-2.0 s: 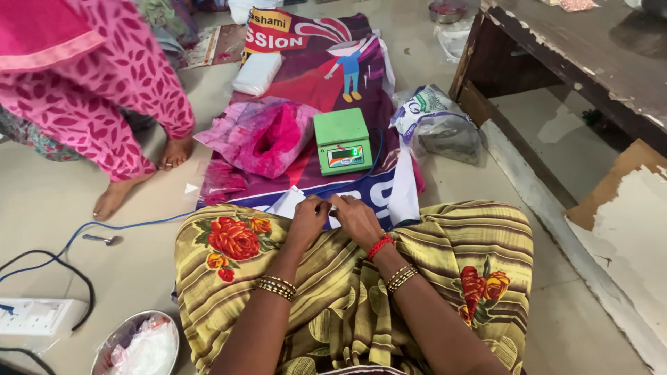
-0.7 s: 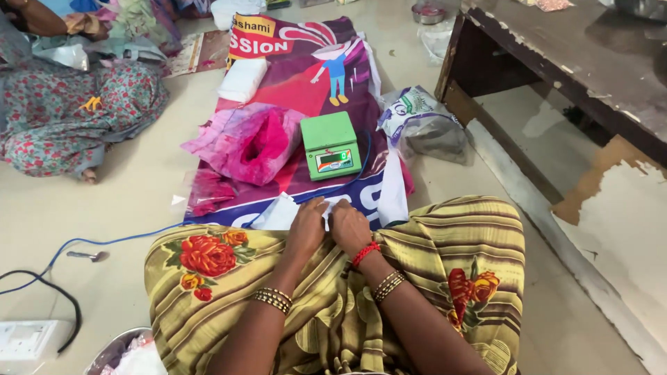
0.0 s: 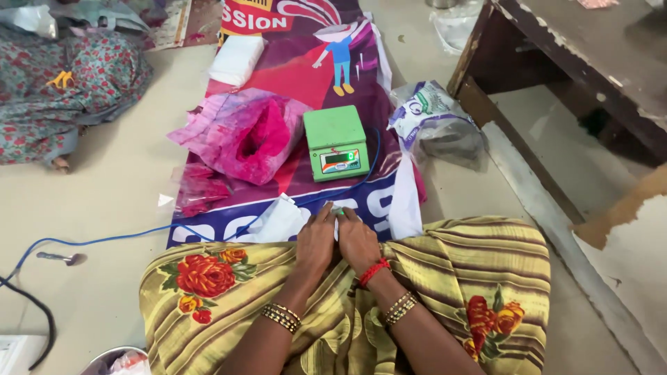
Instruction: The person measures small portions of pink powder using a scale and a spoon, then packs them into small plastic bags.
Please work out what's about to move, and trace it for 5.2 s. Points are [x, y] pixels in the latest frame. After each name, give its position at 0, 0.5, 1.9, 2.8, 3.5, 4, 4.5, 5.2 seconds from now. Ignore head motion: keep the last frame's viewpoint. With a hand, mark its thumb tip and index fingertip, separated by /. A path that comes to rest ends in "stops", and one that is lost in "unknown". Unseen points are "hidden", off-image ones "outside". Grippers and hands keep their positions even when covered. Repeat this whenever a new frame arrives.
small clear plastic bag: [337, 223] [336, 214] [338, 215] [230, 169] [232, 161] stops
metal spoon: hidden hidden [261, 145] [261, 145] [264, 140] [250, 120] [260, 130] [252, 133]
left hand: [328, 228]/[331, 214] [328, 225]/[334, 212] [331, 227]/[336, 210] [219, 166]/[226, 157] [222, 165]/[224, 155] stops
right hand: [342, 223]/[341, 215] [344, 224]/[338, 209] [340, 228]/[336, 221] [316, 206]/[311, 199] [268, 136]/[271, 128] [261, 113]/[261, 106] [267, 125]/[268, 121] [272, 135]/[260, 128]

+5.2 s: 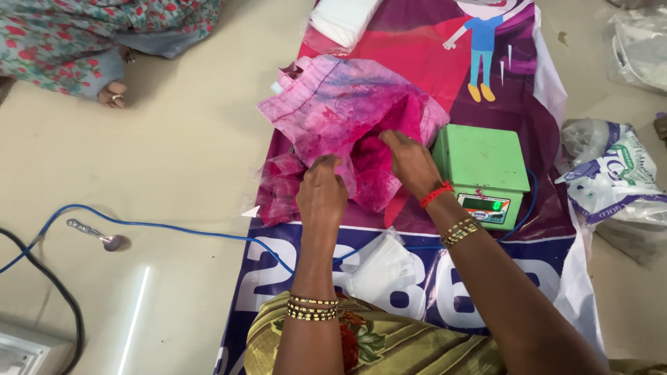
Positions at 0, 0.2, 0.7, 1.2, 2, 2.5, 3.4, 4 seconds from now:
small clear plastic bag: [344, 175] [343, 174] [324, 142] [333, 122] [343, 124] [351, 125] [366, 128] [371, 128]
metal spoon: [375, 141] [388, 135] [387, 138] [387, 140] [420, 123] [422, 119] [424, 115] [402, 107]
left hand: [333, 176]/[338, 158] [333, 178]/[337, 159] [312, 143]/[317, 132] [322, 123]/[328, 111] [331, 124]/[337, 109] [341, 125]/[345, 118] [367, 131]/[360, 118] [369, 142]/[364, 119]
right hand: [398, 148]/[386, 135] [404, 139]/[398, 129] [400, 128]/[403, 123] [407, 131]/[406, 127] [450, 117]/[447, 114] [451, 113]/[450, 111] [452, 104]/[449, 103] [417, 91]/[416, 87]

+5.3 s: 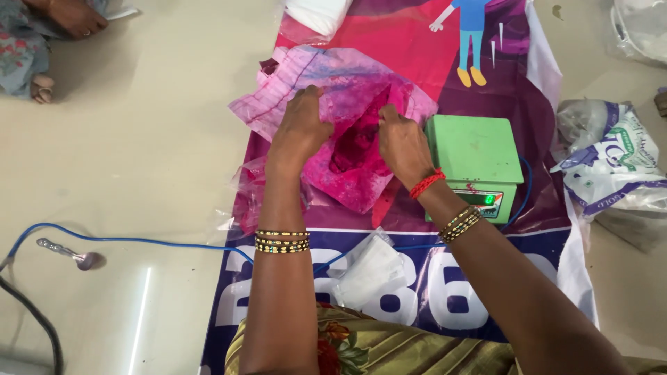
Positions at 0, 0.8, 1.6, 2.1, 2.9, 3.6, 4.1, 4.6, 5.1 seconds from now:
small clear plastic bag: [327, 109] [329, 114] [340, 117] [349, 122] [359, 127] [351, 125] [342, 113] [346, 113] [408, 179]
metal spoon: [373, 129] [369, 143] [405, 131] [417, 112] [401, 116] [374, 108] [396, 140] [367, 153] [365, 153]
left hand: [328, 125]/[318, 92] [326, 131]/[320, 98] [334, 132]/[332, 103] [344, 134]/[341, 113] [352, 144]/[349, 120] [349, 135]/[343, 114] [342, 133]/[336, 97] [346, 131]/[337, 91] [403, 187]/[405, 142]
right hand: [383, 121]/[385, 115] [391, 130]/[389, 129] [437, 122]/[434, 122] [459, 97]/[455, 99] [428, 101]/[425, 98] [394, 107]/[400, 98] [429, 132]/[430, 127] [393, 155]/[400, 147] [448, 188]/[439, 162]

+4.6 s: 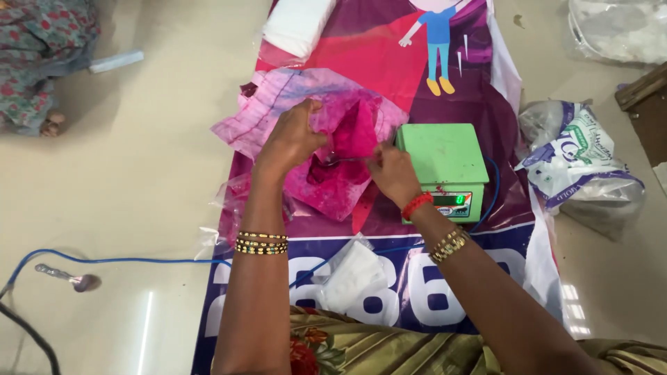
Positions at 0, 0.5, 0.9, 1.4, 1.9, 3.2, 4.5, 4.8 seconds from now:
small clear plastic bag: [324, 123] [378, 173] [424, 243] [478, 221] [468, 126] [445, 146] stops
left hand: [324, 139]/[314, 104] [378, 186]/[376, 145] [435, 245]/[449, 207] [395, 243]/[397, 235] [393, 258]/[384, 224] [396, 256]/[386, 224] [385, 232]/[376, 225] [349, 193]/[346, 194]
right hand: [372, 158]/[378, 151] [412, 182]/[402, 159] [470, 254]/[463, 250] [531, 222]/[524, 214] [495, 125]/[490, 126] [459, 174]/[461, 174] [484, 215]/[489, 207] [467, 249]/[469, 239]

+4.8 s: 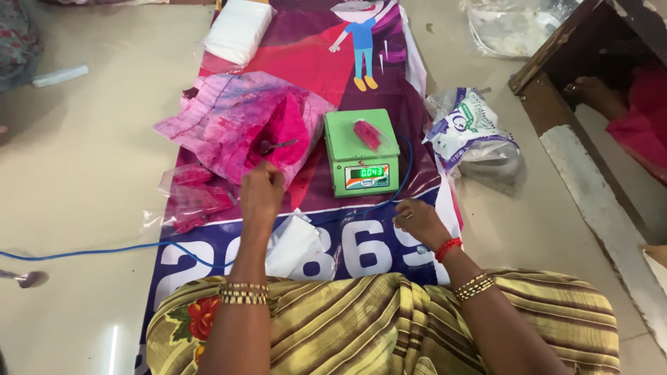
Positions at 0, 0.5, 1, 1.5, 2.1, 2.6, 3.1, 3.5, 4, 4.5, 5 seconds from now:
metal spoon: [279, 145] [279, 145] [279, 145] [281, 139] [269, 127] [313, 159] [423, 175] [423, 165] [417, 157] [414, 158] [409, 159]
left hand: [280, 173]/[278, 174] [263, 130]/[250, 127] [256, 161]/[237, 139] [255, 174]/[241, 163] [259, 173]/[249, 165] [268, 182]/[255, 168] [298, 198]/[291, 182] [360, 190]/[355, 188] [361, 148]/[370, 155] [361, 137]/[366, 146] [361, 136]/[366, 147]
right hand: [395, 219]/[397, 211] [388, 226]/[390, 215] [327, 186]/[325, 176] [293, 136]/[292, 132] [290, 136]/[283, 123] [344, 158]/[342, 152] [452, 191]/[452, 183] [446, 178]/[446, 172] [438, 169]/[439, 161] [435, 173]/[436, 164] [435, 172]/[434, 166]

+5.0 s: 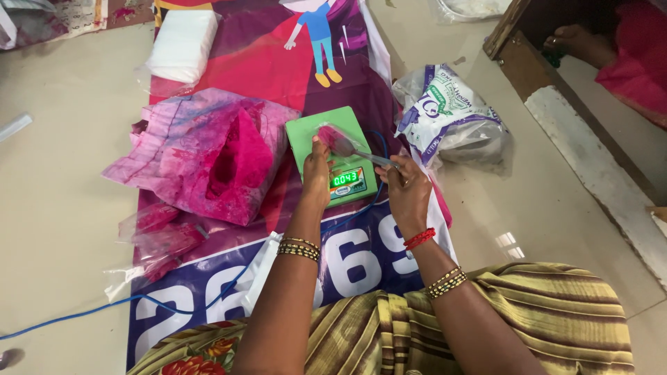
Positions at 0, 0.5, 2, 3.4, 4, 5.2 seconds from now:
metal spoon: [365, 155] [367, 155] [385, 165] [289, 194] [203, 154] [222, 175]
left hand: [315, 138]/[327, 146] [314, 138]/[324, 145] [320, 170]/[339, 172] [223, 185]/[245, 187] [224, 192]/[233, 201] [240, 212]/[230, 205]
right hand: [391, 167]/[391, 159] [392, 166]/[391, 159] [418, 180]/[417, 176] [335, 203]/[333, 198] [222, 169]/[215, 158] [281, 229]/[279, 210]

